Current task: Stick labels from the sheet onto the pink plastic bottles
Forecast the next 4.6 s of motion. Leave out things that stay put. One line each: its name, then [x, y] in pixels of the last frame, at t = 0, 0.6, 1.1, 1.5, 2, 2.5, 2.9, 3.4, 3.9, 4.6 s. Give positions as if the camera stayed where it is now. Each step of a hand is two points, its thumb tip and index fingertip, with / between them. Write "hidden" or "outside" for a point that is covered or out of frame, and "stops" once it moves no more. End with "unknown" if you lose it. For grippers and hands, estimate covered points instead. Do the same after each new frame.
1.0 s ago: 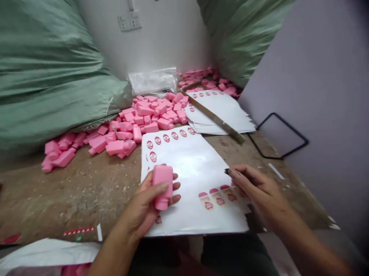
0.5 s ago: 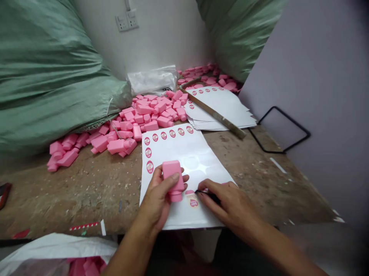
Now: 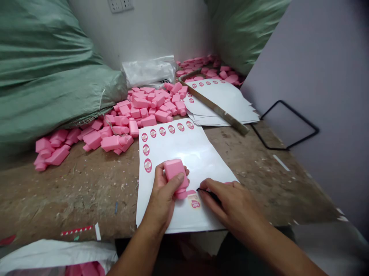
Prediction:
pink plastic bottle: [176, 177] [176, 177] [178, 178] [191, 189] [195, 194] [142, 235] hidden hidden hidden hidden
pink plastic bottle: [111, 143] [111, 143] [111, 143] [111, 143] [111, 143] [111, 143] [109, 145] [155, 183] [193, 189] [180, 179]
small black blade tool: [210, 195] [211, 194] [232, 188] [233, 185] [231, 185] [216, 180] [222, 178] [244, 184] [228, 188] [224, 194]
pink and cream label: [194, 199] [194, 199] [202, 197] [199, 193] [199, 190] [142, 242] hidden hidden hidden hidden
left hand: [182, 171]/[174, 164] [180, 171]/[174, 163] [184, 171]/[177, 164] [176, 168]/[194, 170] [203, 187]/[197, 176] [149, 254]/[146, 213] [112, 157]/[114, 142] [157, 191]/[159, 172] [199, 180]/[188, 163] [183, 173]/[179, 163]
right hand: [203, 190]/[201, 194] [202, 190]/[202, 194] [208, 183]/[221, 195] [206, 178]/[218, 191] [208, 174]/[216, 186] [197, 180]/[202, 177] [212, 179]/[211, 178] [223, 183]/[222, 183] [214, 189]/[209, 181] [216, 190]/[213, 193]

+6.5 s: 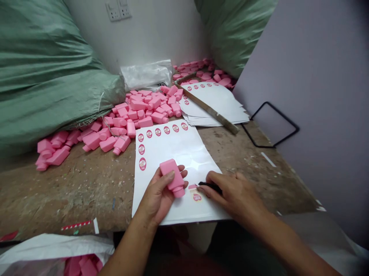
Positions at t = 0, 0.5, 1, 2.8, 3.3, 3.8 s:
pink plastic bottle: [172, 177] [172, 176] [184, 186] hidden hidden hidden
pink plastic bottle: [122, 144] [122, 144] [122, 144] [118, 144] [113, 157] [187, 172]
small black blade tool: [212, 187] [228, 180] [221, 179] [232, 170] [232, 165] [225, 191]
pink and cream label: [195, 193] [207, 186] [193, 191] hidden hidden hidden
left hand: [175, 170]/[174, 163] [176, 170]/[174, 163] [167, 165]/[183, 163] [121, 148]/[119, 143] [114, 154]/[109, 150] [192, 168]/[189, 161]
right hand: [200, 185]/[210, 190] [205, 177]/[218, 188] [198, 175]/[211, 188] [216, 169]/[219, 168] [224, 166]/[229, 170] [216, 188]/[212, 189]

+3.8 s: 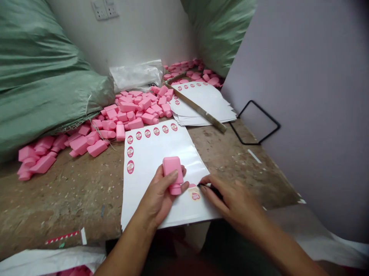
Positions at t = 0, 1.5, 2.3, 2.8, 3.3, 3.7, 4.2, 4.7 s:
pink plastic bottle: [173, 174] [167, 172] [166, 171] [166, 172] [166, 171] [170, 175] [179, 182] [179, 184]
small black blade tool: [213, 190] [209, 186] [208, 186] [210, 184] [205, 185] [229, 177] [216, 174] [212, 174]
pink and cream label: [194, 192] [194, 192] [194, 192] [194, 192] [194, 192] [200, 185] [188, 184] [184, 183]
left hand: [179, 169]/[178, 162] [170, 169]/[170, 161] [170, 169]/[170, 161] [169, 168]/[170, 161] [167, 166]/[169, 160] [173, 169]/[173, 160] [168, 165]/[177, 159] [166, 165]/[178, 160]
right hand: [204, 187]/[201, 189] [201, 182]/[201, 185] [201, 181]/[201, 185] [202, 181]/[201, 184] [195, 182]/[202, 186] [206, 172]/[220, 183] [194, 169]/[208, 180] [190, 170]/[203, 179]

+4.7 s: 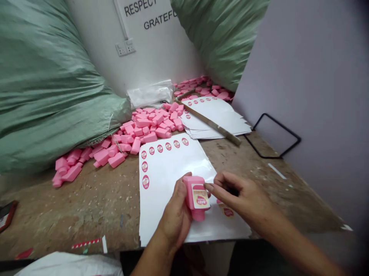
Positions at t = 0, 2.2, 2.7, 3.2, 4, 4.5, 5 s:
pink plastic bottle: [117, 159] [107, 163] [180, 195] [226, 233] [224, 240] [191, 190] [191, 190]
small black blade tool: [229, 189] [241, 197] [244, 203] [240, 206] [240, 207] [241, 203] [241, 202]
left hand: [182, 178]/[193, 173] [107, 167]/[98, 162] [177, 191]/[175, 175] [220, 246]/[234, 216] [220, 255]/[229, 224] [202, 185]/[198, 182] [200, 183]/[199, 183]
right hand: [206, 184]/[219, 194] [232, 195]/[230, 201] [233, 200]/[227, 200] [230, 200]/[228, 203] [231, 200]/[230, 203] stops

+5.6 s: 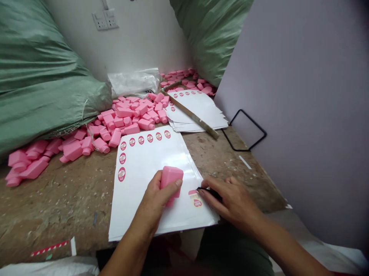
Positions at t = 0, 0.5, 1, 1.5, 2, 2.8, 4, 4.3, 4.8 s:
pink plastic bottle: [171, 183] [175, 182] [175, 184] [175, 184] [175, 185] [182, 198] [182, 202] [186, 209] outside
small black blade tool: [212, 192] [211, 192] [238, 186] [209, 191] [216, 191] [209, 191] [214, 178] [202, 185] [203, 187]
pink and cream label: [195, 199] [195, 199] [195, 199] [195, 199] [196, 199] [186, 201] [183, 198] [188, 206] outside
left hand: [180, 178]/[179, 178] [184, 176]/[181, 177] [183, 178]/[181, 178] [184, 178]/[181, 178] [184, 178]/[181, 178] [163, 174]/[179, 172] [195, 202]/[183, 179] [204, 220]/[188, 185] [33, 259]/[56, 243]
right hand: [203, 189]/[204, 192] [202, 189]/[203, 191] [215, 181]/[220, 192] [198, 188]/[204, 191] [199, 188]/[211, 197] [192, 186]/[201, 200] [200, 179]/[203, 183] [183, 187]/[188, 185] [184, 189]/[188, 188]

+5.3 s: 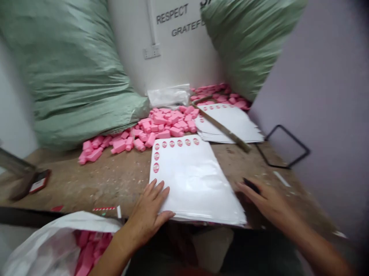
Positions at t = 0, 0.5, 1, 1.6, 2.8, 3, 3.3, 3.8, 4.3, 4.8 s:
pink plastic bottle: [150, 140] [150, 140] [150, 140] [150, 140] [150, 140] [150, 140] [150, 140] [150, 140] [152, 139] [166, 183]
small black blade tool: [251, 186] [237, 177] [232, 176] [233, 179] [279, 121] [275, 122] [270, 122] [252, 150] [229, 185] [215, 186]
white label sheet: [189, 176] [187, 175] [186, 174] [186, 170] [211, 112] [217, 122] [227, 120] stops
long flat brown bar: [222, 129] [222, 129] [222, 129] [222, 129] [248, 109] [245, 108] [242, 106] [227, 121] stops
left hand: [172, 210]/[172, 189] [180, 213]/[182, 191] [185, 213]/[181, 188] [185, 207]/[180, 187] [205, 125]/[216, 119] [221, 134]/[222, 131] [240, 134]/[239, 128] [197, 137]/[195, 129] [155, 144]/[151, 136] [165, 183]/[158, 169]
right hand: [238, 182]/[238, 185] [222, 175]/[230, 182] [220, 180]/[228, 179] [224, 183]/[223, 174] [260, 119]/[259, 125] unknown

